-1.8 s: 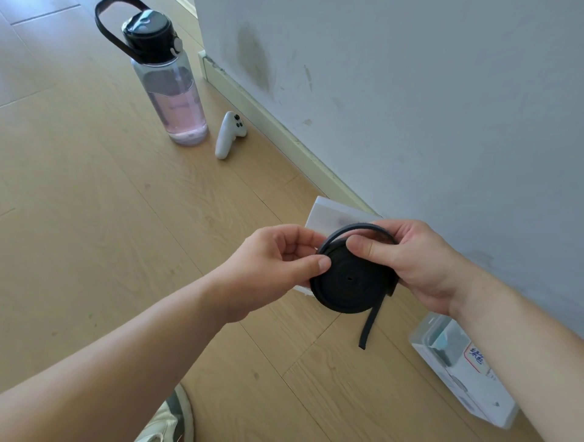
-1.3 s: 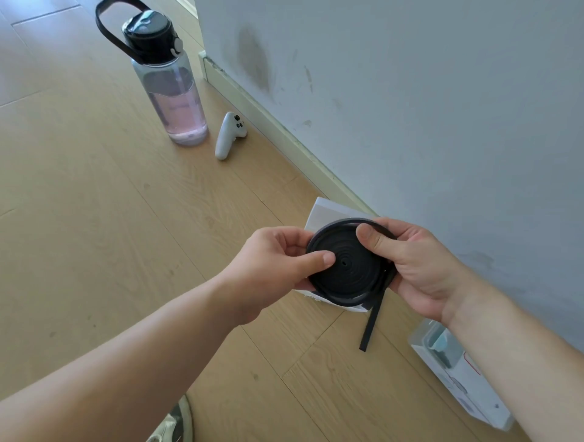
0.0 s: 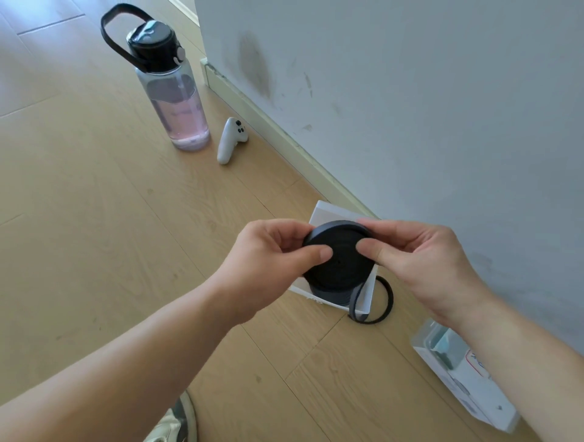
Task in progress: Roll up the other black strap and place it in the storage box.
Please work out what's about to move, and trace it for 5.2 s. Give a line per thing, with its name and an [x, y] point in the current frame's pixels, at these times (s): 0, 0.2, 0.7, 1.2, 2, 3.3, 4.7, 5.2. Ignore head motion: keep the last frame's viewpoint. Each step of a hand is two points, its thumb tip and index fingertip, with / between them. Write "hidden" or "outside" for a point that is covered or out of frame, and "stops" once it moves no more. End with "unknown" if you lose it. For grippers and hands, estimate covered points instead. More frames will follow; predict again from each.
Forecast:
black rolled strap: [338, 257] [341, 264] [336, 270] [340, 270] [345, 273] [338, 255] [340, 262] [333, 236]
left hand: [324, 253]/[327, 244] [328, 261]/[330, 229] [320, 256]/[333, 234] [318, 257]/[333, 246] [338, 257]/[343, 242] [329, 248]/[336, 233] [324, 249]/[323, 225] [312, 235]/[307, 217]
right hand: [361, 248]/[356, 224] [349, 262]/[345, 245] [354, 276]/[349, 258] [354, 263]/[356, 254] [353, 252]/[342, 244] [359, 238]/[349, 229] [364, 238]/[359, 232] [372, 226]/[370, 214]

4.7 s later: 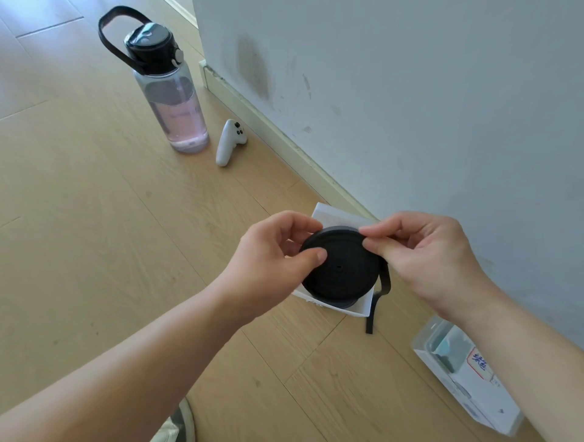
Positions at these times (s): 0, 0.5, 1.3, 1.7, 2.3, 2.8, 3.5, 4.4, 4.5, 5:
black rolled strap: [339, 265] [333, 239] [344, 263] [341, 247] [334, 252] [340, 273] [336, 278] [319, 293] [319, 297] [320, 309]
translucent white storage box: [338, 268] [338, 268] [338, 268] [338, 268] [338, 268] [338, 268] [338, 268] [344, 278] [344, 280] [342, 292]
left hand: [324, 253]/[322, 228] [312, 238]/[306, 220] [324, 243]/[321, 222] [313, 228]/[318, 205] [316, 239]/[318, 215] [314, 264]/[323, 250] [305, 267]/[308, 249] [303, 263]/[312, 258] [303, 270]/[314, 265] [310, 287]/[316, 275]
right hand: [364, 241]/[359, 235] [372, 229]/[370, 217] [361, 246]/[355, 224] [367, 234]/[365, 212] [366, 242]/[365, 227] [360, 255]/[362, 247] [353, 265]/[352, 258] [334, 273]/[328, 262] [334, 276]/[327, 266] [334, 292]/[323, 281]

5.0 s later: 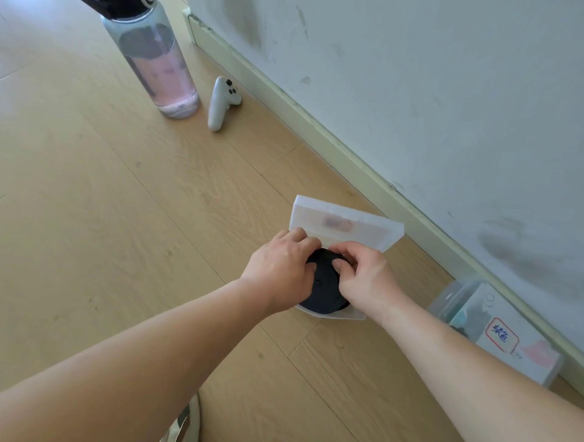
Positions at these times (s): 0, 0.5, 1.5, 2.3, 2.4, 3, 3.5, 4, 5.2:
translucent white storage box: [336, 260] [335, 261] [335, 265] [335, 266] [333, 265] [320, 296] [311, 285] [344, 298] [332, 279]
left hand: [312, 259]/[319, 246] [327, 287]/[322, 251] [321, 302]/[323, 249] [324, 305]/[324, 246] [320, 300]/[322, 253] [312, 271]/[308, 209] [314, 307]/[318, 266] [336, 273]/[342, 249] [311, 248]/[315, 225]
right hand: [339, 263]/[327, 252] [334, 281]/[337, 253] [342, 304]/[341, 264] [332, 310]/[341, 258] [334, 310]/[343, 262] [325, 278]/[341, 248] [316, 315]/[342, 280] [341, 284]/[336, 248] [349, 261]/[345, 239]

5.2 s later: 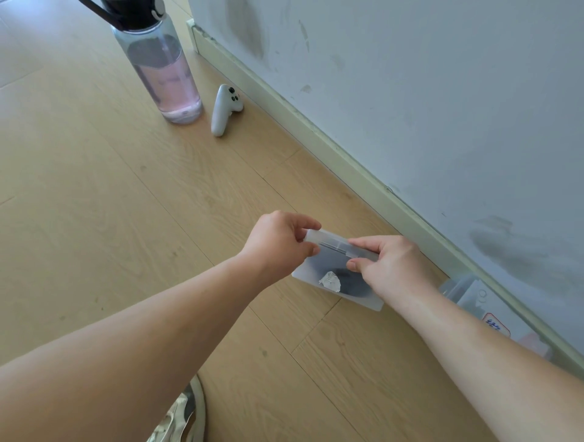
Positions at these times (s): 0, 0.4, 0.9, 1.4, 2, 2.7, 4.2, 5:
translucent white storage box: [338, 270] [338, 271] [347, 274] [358, 271] [350, 264] [346, 250] [377, 220] [377, 220]
clear plastic box with printed paper label: [493, 318] [493, 318] [493, 318] [493, 318] [493, 318] [493, 318] [536, 343] [505, 322]
left hand: [313, 246]/[317, 225] [314, 255]/[310, 240] [340, 278]/[357, 246] [342, 264]/[358, 232] [334, 275]/[348, 255] [337, 268]/[337, 266] [468, 342]/[476, 299] [461, 296]/[464, 289]
right hand: [350, 258]/[345, 238] [348, 263]/[346, 244] [350, 267]/[349, 250] [386, 268]/[380, 250] [369, 283]/[381, 272] [362, 273]/[358, 255] [466, 357]/[491, 331] [473, 314]/[476, 296]

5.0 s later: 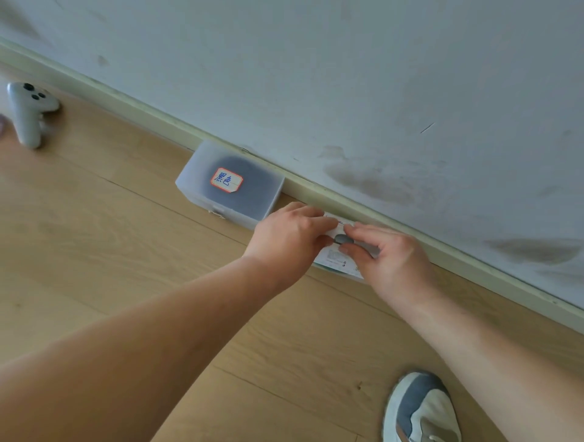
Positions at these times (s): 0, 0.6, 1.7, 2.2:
clear plastic box with printed paper label: [342, 249] [339, 249] [319, 251] [320, 226]
left hand: [328, 235]/[331, 227] [322, 263]/[332, 216] [305, 272]/[302, 264] [301, 243]/[303, 235]
right hand: [343, 248]/[344, 229] [334, 277]/[342, 223] [321, 271]/[318, 246] [316, 248]/[317, 223]

